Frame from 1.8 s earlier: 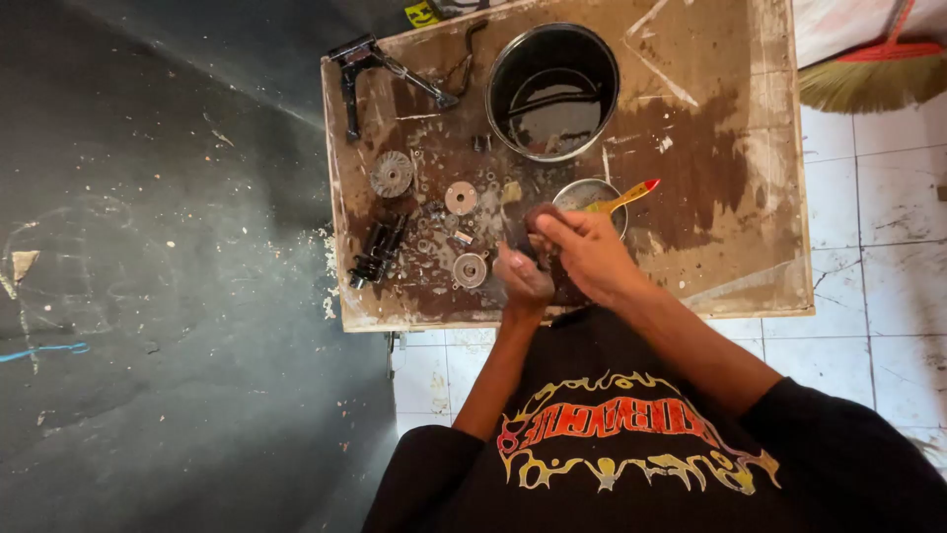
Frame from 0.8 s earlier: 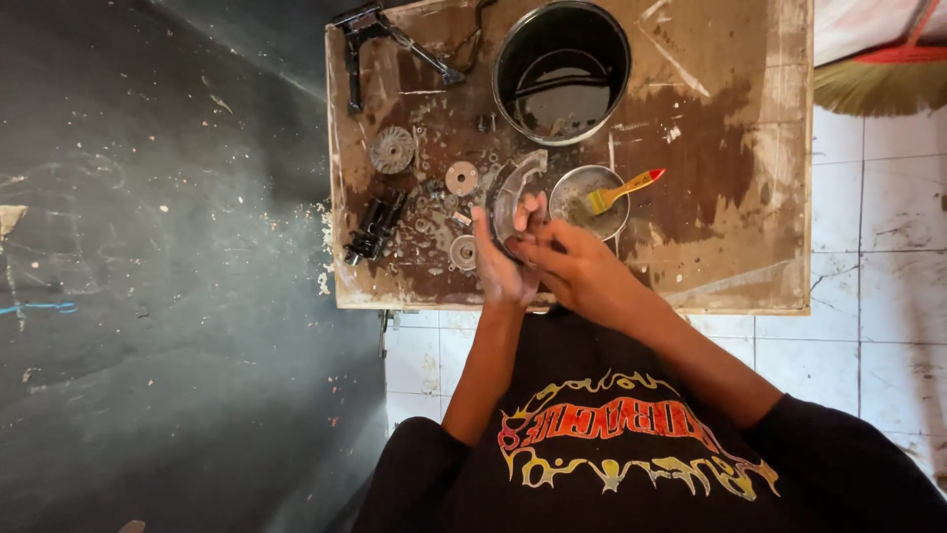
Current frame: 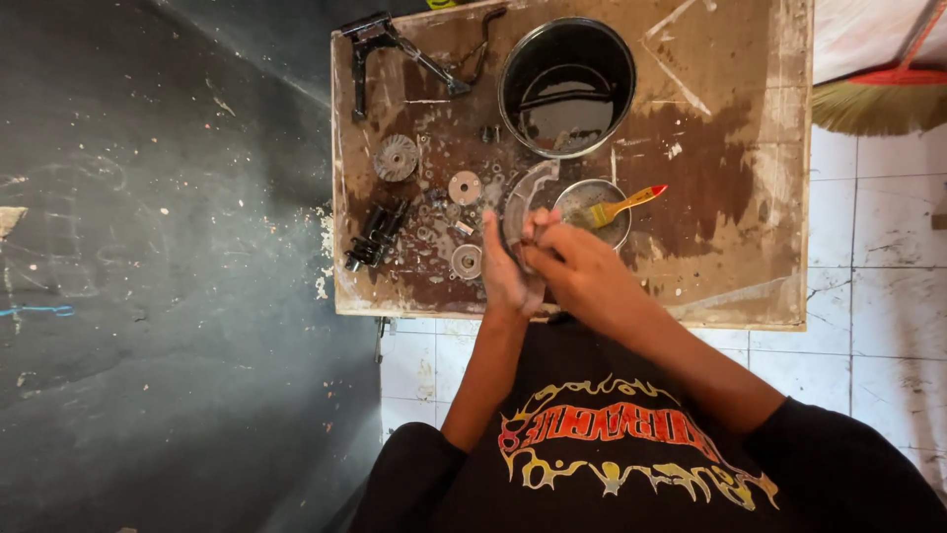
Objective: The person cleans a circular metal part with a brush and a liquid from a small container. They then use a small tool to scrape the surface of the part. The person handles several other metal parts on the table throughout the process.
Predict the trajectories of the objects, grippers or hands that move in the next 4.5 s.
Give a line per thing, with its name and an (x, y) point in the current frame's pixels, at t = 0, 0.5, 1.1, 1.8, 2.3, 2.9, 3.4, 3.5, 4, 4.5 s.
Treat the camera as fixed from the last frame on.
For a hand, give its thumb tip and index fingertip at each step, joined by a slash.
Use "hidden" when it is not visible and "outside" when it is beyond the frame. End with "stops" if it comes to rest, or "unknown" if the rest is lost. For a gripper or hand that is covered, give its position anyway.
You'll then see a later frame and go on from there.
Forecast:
curved metal brake shoe: (519, 204) (526, 209) (531, 220) (551, 222) (556, 230) (557, 231) (546, 229) (559, 234) (565, 214) (572, 219)
small reddish-brown sandpaper piece: (525, 244) (531, 254) (565, 180) (563, 212) (595, 207) (576, 209) (667, 189) (666, 183) (631, 186) (639, 183)
left hand: (482, 213)/(523, 235) (484, 205)/(528, 235) (500, 205)/(538, 221) (519, 206)/(554, 219) (537, 214)/(564, 217) (529, 214)/(563, 216) (521, 211)/(558, 214) (533, 214)/(569, 222) (566, 230)/(555, 205) (564, 237)/(562, 202)
right hand: (540, 275)/(528, 257) (554, 279)/(530, 261) (569, 205)/(560, 182) (571, 245)/(559, 222) (600, 231)/(601, 213) (577, 230)/(575, 219) (669, 209)/(654, 180) (669, 202)/(654, 178) (606, 211)/(611, 173) (616, 203)/(621, 166)

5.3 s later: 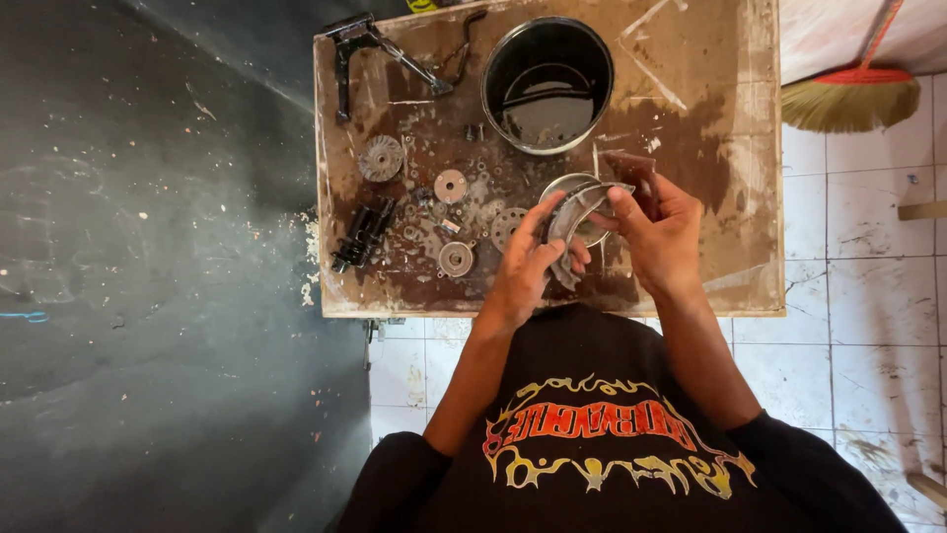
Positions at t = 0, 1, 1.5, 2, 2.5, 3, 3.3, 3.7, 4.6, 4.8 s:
curved metal brake shoe: (570, 222) (476, 227) (477, 233) (568, 199) (572, 217) (572, 211) (559, 213) (565, 210) stops
small reddish-brown sandpaper piece: (630, 170) (558, 226) (558, 226) hidden hidden hidden hidden hidden hidden hidden
yellow paintbrush with red tip: (622, 179) (622, 179) (563, 172) hidden (685, 147) (665, 156) (657, 162) (671, 157) (685, 116) (640, 138)
left hand: (565, 238)/(565, 195) (450, 220)/(476, 219) (449, 216)/(477, 227) (548, 183)/(570, 181) (558, 203)/(576, 209) (557, 194)/(563, 201) (537, 196)/(551, 198) (548, 199)/(557, 203) (573, 194)/(590, 197) (557, 199)/(572, 201)
right hand: (614, 191)/(613, 161) (611, 201)/(624, 187) (570, 197)/(574, 194) (641, 175)/(653, 162) (631, 198)/(624, 178) (613, 185)/(611, 178) (597, 198)/(583, 199) (600, 191)/(590, 192) (614, 176)/(606, 185) (591, 201)/(586, 205)

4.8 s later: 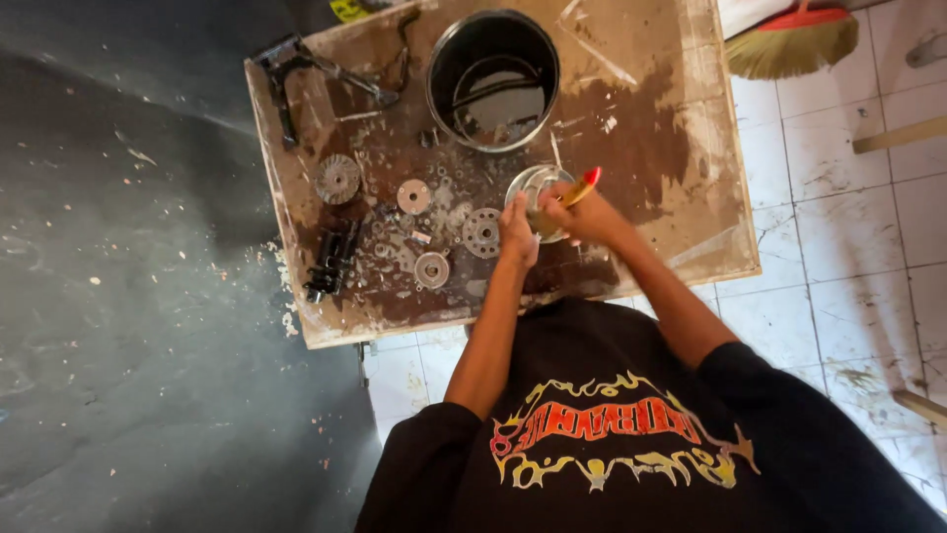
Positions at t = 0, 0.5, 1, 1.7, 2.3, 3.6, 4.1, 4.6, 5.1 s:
curved metal brake shoe: (530, 197) (536, 199) (533, 195) (539, 195) (522, 188) (517, 207) (500, 216) (503, 224) (530, 213)
yellow paintbrush with red tip: (573, 195) (581, 188) (594, 168) (588, 174) (570, 177) (565, 188) (545, 199) (578, 185) (600, 196)
left hand: (518, 193)/(534, 192) (519, 195)/(538, 194) (523, 187)/(541, 188) (531, 178)/(545, 176) (506, 178)/(527, 175) (498, 206)/(510, 199) (486, 213)/(507, 204) (486, 208)/(510, 200) (529, 201)/(542, 192)
right hand: (551, 195)/(546, 199) (560, 187)/(558, 193) (574, 169)/(565, 179) (572, 156)/(565, 161) (555, 172)/(548, 184) (544, 192)/(543, 201) (548, 198)/(557, 188) (567, 177)/(568, 173) (578, 195)/(571, 190)

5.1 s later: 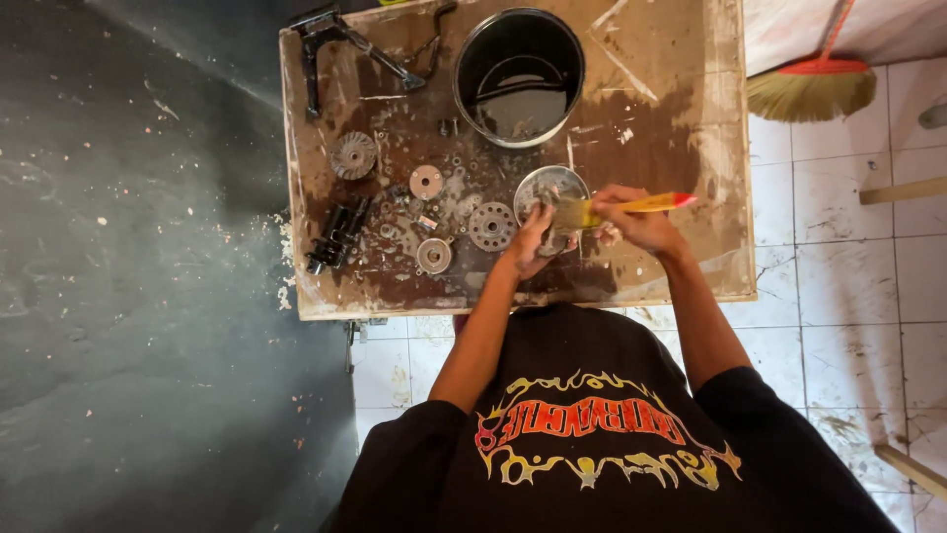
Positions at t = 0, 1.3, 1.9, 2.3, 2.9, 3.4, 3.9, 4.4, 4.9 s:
yellow paintbrush with red tip: (621, 207) (605, 183) (612, 168) (617, 185) (609, 181) (610, 194) (658, 157) (579, 204) (644, 181)
left hand: (549, 204)/(563, 199) (542, 183)/(557, 180) (549, 183)/(565, 182) (547, 182)/(568, 180) (547, 174)/(561, 174) (548, 182)/(569, 183) (543, 190)/(544, 187) (519, 201)/(532, 200) (525, 194)/(545, 196)
right hand: (600, 203)/(593, 198) (585, 183)/(573, 197) (594, 164)/(577, 173) (587, 188)/(572, 204) (597, 173)/(585, 184) (586, 195)/(575, 201) (645, 145)/(629, 155) (571, 205)/(572, 186) (614, 177)/(608, 172)

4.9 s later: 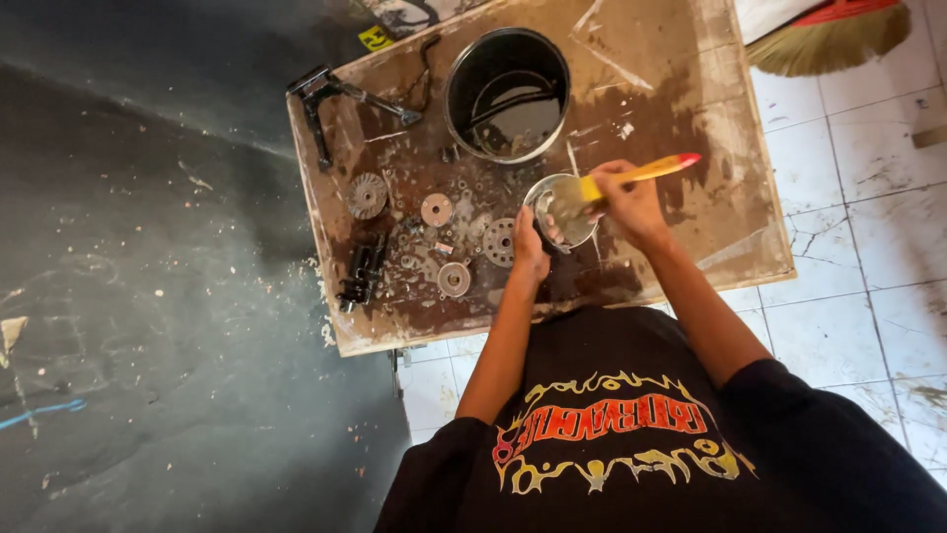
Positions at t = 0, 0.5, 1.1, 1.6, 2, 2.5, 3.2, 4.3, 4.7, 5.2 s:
curved metal brake shoe: (543, 216) (545, 216) (535, 216) (534, 230) (534, 229) (537, 230) (516, 225) (549, 212) stops
yellow paintbrush with red tip: (630, 175) (597, 171) (570, 215) (565, 222) (571, 218) (577, 177) (579, 187) (648, 211) (604, 212) (618, 227)
left hand: (524, 205)/(544, 203) (528, 202)/(544, 198) (517, 191)/(535, 196) (522, 207)/(539, 222) (519, 219)/(530, 231) (519, 226)/(527, 250) (528, 221)/(540, 220) (492, 271)/(464, 260) (544, 263)/(519, 231) (557, 254)/(528, 216)
right hand: (598, 176)/(593, 172) (576, 170)/(577, 164) (544, 214)/(542, 203) (546, 226)/(544, 215) (552, 217)/(553, 204) (558, 179)/(561, 173) (557, 188)/(561, 180) (624, 199)/(624, 194) (587, 206)/(594, 197) (600, 221)/(604, 211)

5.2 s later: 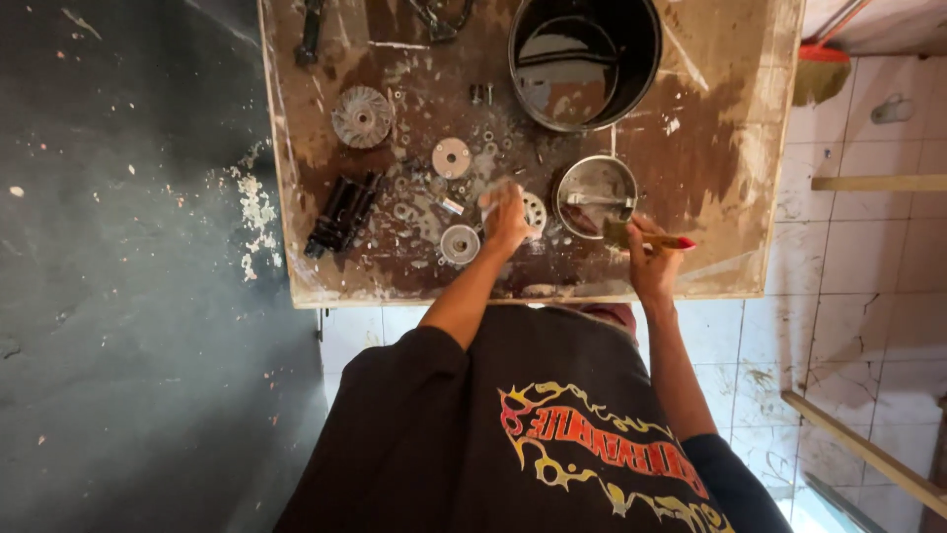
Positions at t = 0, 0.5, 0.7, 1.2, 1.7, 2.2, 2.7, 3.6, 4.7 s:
yellow paintbrush with red tip: (648, 238) (640, 216) (653, 208) (537, 250) (531, 229) (516, 237) (512, 233) (569, 213) (663, 196)
round metal disc with ring of holes: (522, 215) (518, 226) (504, 214) (518, 213) (518, 206) (513, 200) (508, 216) (515, 205) (530, 240)
left hand: (537, 235)/(515, 185) (526, 241)/(503, 210) (496, 210)/(492, 191) (474, 195)/(517, 195) (470, 182)/(519, 169) (481, 179)/(498, 167) (473, 174)/(496, 174) (473, 175)/(479, 167) (488, 199)/(518, 167)
right hand: (631, 227)/(634, 217) (628, 205)/(626, 196) (641, 200)/(631, 193) (508, 251)/(507, 248) (513, 237)/(507, 226) (506, 218)/(499, 212) (500, 245)/(495, 229) (546, 215)/(546, 203) (636, 184)/(638, 175)

